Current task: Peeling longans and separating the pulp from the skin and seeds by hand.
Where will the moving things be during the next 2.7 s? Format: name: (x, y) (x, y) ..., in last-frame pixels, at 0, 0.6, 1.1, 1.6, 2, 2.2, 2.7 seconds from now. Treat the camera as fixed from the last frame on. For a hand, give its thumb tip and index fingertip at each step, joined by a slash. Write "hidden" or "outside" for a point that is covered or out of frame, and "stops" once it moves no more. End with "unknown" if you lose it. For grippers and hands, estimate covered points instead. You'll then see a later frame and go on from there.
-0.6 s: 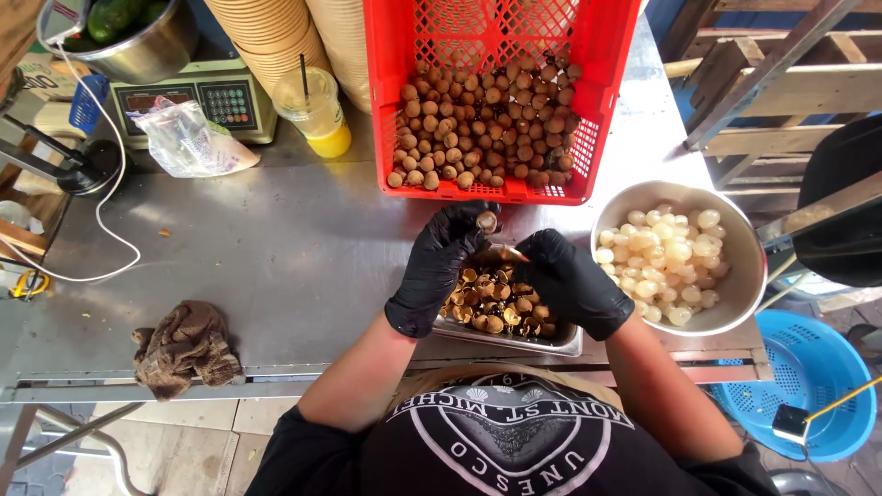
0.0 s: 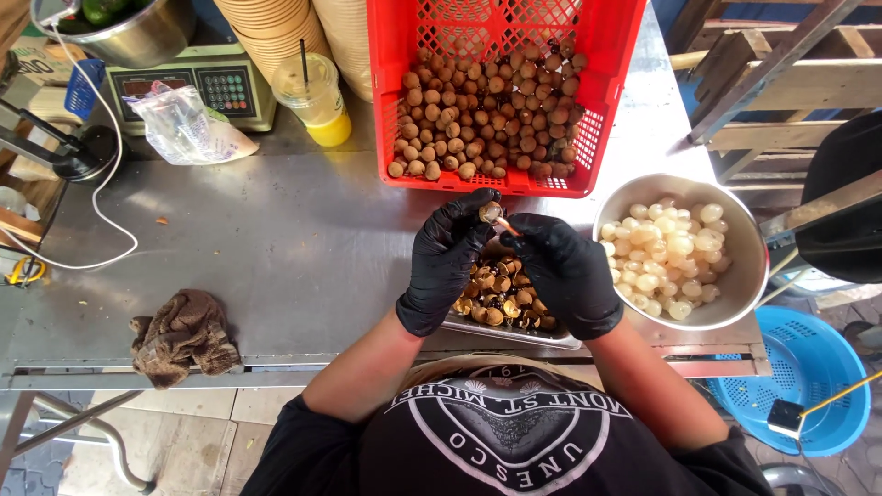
left hand: (488, 227)/(487, 198) (484, 231)/(497, 213) (497, 213)/(506, 212) (495, 204)/(498, 216) (489, 213)/(500, 203) (487, 199)/(492, 214) (505, 226)/(506, 215)

